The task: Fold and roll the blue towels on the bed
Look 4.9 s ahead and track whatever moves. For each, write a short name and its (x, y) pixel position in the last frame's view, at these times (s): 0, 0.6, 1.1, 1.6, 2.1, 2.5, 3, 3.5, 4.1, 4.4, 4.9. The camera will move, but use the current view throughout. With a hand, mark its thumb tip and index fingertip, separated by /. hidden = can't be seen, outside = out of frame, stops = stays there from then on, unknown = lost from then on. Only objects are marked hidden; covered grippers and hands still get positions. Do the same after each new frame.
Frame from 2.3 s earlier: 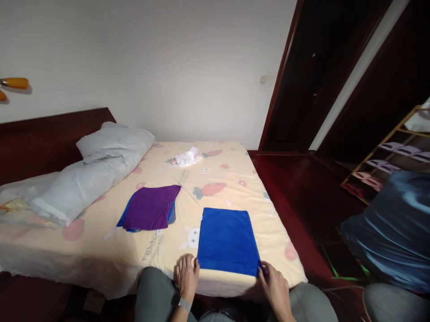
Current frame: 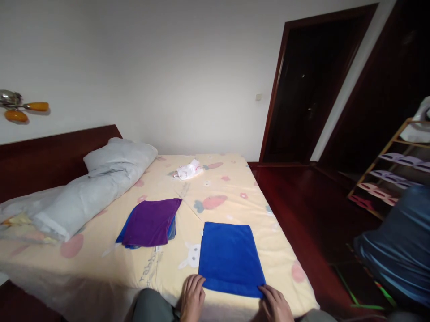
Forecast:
left hand: (198, 288)/(205, 279) (197, 290)/(201, 281) (198, 281)/(198, 275) (201, 287)/(206, 276) (228, 307)/(233, 286) (209, 298)/(214, 278) (200, 285)/(209, 275) (199, 283)/(201, 271) (198, 276)/(199, 269) (199, 276)/(200, 269) (230, 301)/(235, 283)

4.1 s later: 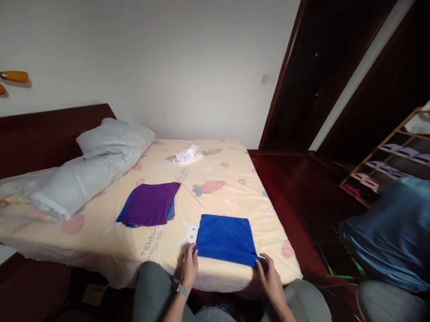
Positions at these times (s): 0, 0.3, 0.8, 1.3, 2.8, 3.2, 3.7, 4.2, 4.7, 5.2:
blue towel: (226, 239) (225, 239) (227, 239) (226, 238) (226, 238) (226, 235) (226, 235) (226, 236) (225, 248) (226, 243)
left hand: (195, 251)/(196, 245) (196, 251)/(197, 245) (224, 271)/(229, 257) (208, 260)/(214, 247) (214, 227)/(212, 215) (217, 254)/(220, 239) (222, 262)/(226, 246) (202, 254)/(211, 241) (194, 267)/(204, 253) (195, 255)/(196, 248)
right hand: (257, 261)/(260, 255) (255, 261)/(257, 256) (234, 273)/(232, 256) (247, 268)/(242, 253) (239, 232)/(240, 221) (236, 265)/(232, 247) (227, 262)/(227, 245) (243, 264)/(242, 248) (261, 282)/(248, 262) (257, 268)/(255, 262)

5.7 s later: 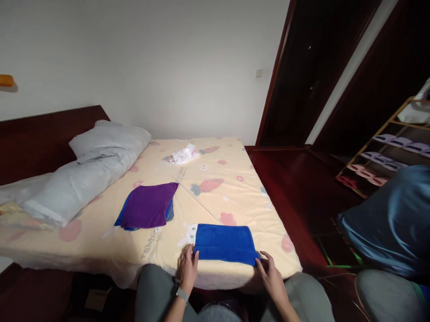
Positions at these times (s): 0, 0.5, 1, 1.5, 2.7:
left hand: (197, 253)/(194, 245) (196, 250)/(194, 245) (218, 261)/(223, 246) (196, 256)/(208, 246) (213, 255)/(219, 243)
right hand: (257, 260)/(258, 253) (258, 258)/(257, 254) (241, 267)/(235, 251) (257, 262)/(247, 249) (240, 258)/(235, 243)

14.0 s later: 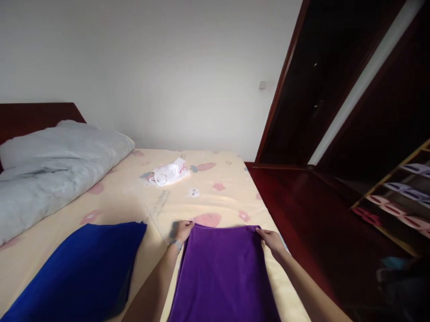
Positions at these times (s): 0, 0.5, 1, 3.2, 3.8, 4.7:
purple towel: (223, 273) outside hidden outside outside outside
left hand: (197, 220)/(192, 230) (118, 308)/(119, 308) outside outside outside outside
right hand: (254, 226)/(261, 239) outside unknown

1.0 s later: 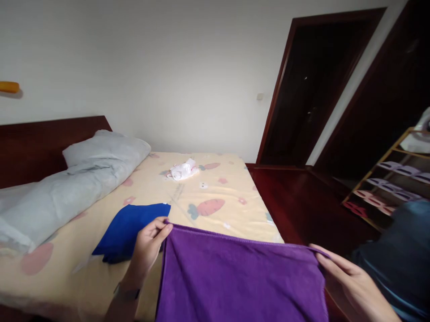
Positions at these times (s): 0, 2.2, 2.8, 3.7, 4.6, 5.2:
purple towel: (241, 282) (226, 284) (227, 286) (227, 283) stops
left hand: (169, 226)/(165, 232) (176, 320)/(176, 317) (184, 314)/(183, 312) (182, 308)/(180, 302) (182, 302)/(183, 293) outside/(219, 313)

